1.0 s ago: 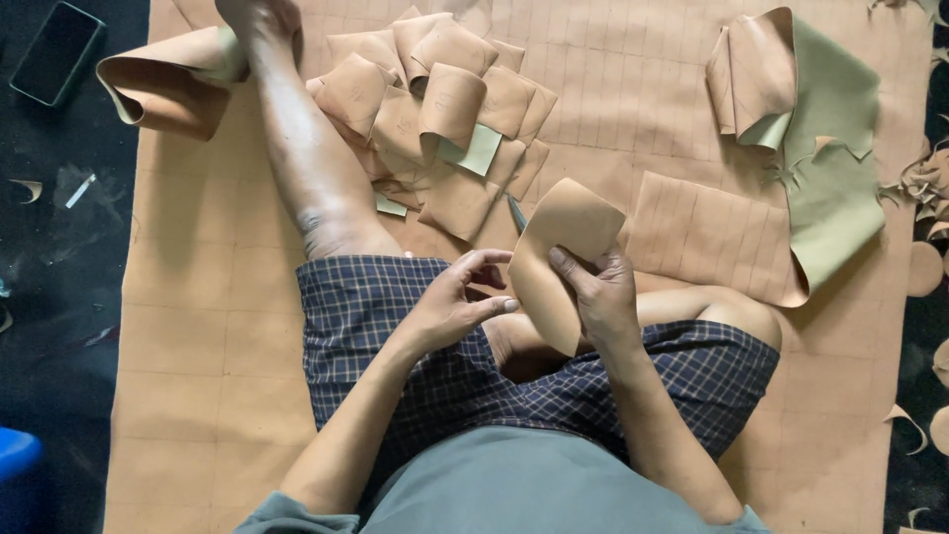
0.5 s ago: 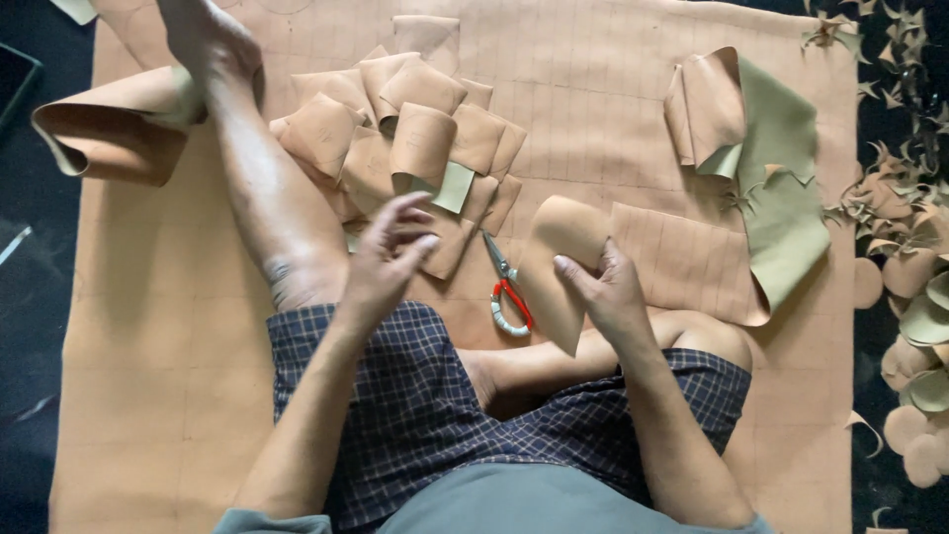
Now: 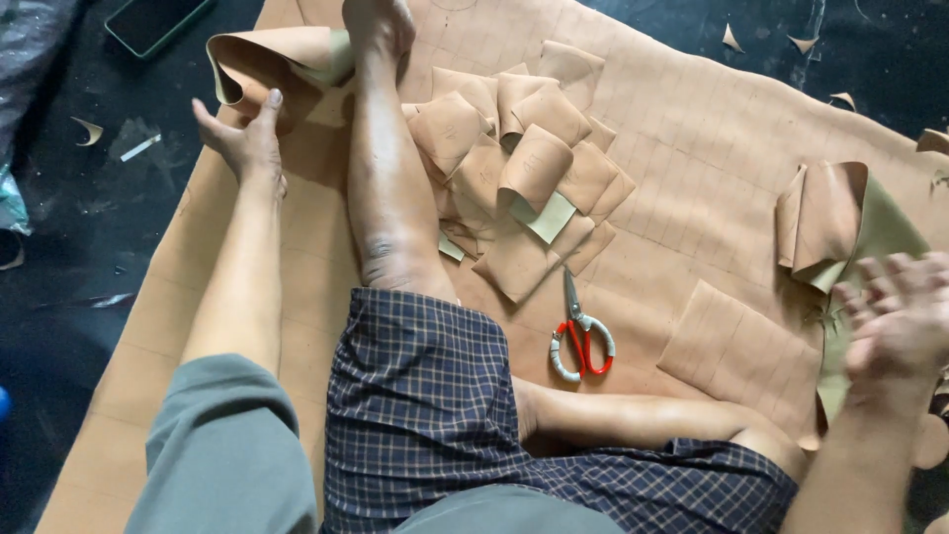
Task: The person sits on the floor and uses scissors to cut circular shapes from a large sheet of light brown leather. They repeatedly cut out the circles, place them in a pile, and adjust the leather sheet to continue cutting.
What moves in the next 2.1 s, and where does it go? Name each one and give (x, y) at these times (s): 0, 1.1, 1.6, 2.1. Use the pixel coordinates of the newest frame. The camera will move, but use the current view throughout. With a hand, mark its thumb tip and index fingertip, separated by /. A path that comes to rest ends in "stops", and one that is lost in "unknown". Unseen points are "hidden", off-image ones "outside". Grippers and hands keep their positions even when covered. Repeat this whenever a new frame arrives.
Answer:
long leather strip marked with circles: (276, 71) (465, 284) (544, 249) (843, 327)
left hand: (277, 93)/(196, 102) (470, 291)/(498, 272) (256, 115)/(261, 94) (558, 217)/(546, 217)
right hand: (896, 281)/(894, 258) (711, 488)/(681, 435) outside/(937, 486) outside

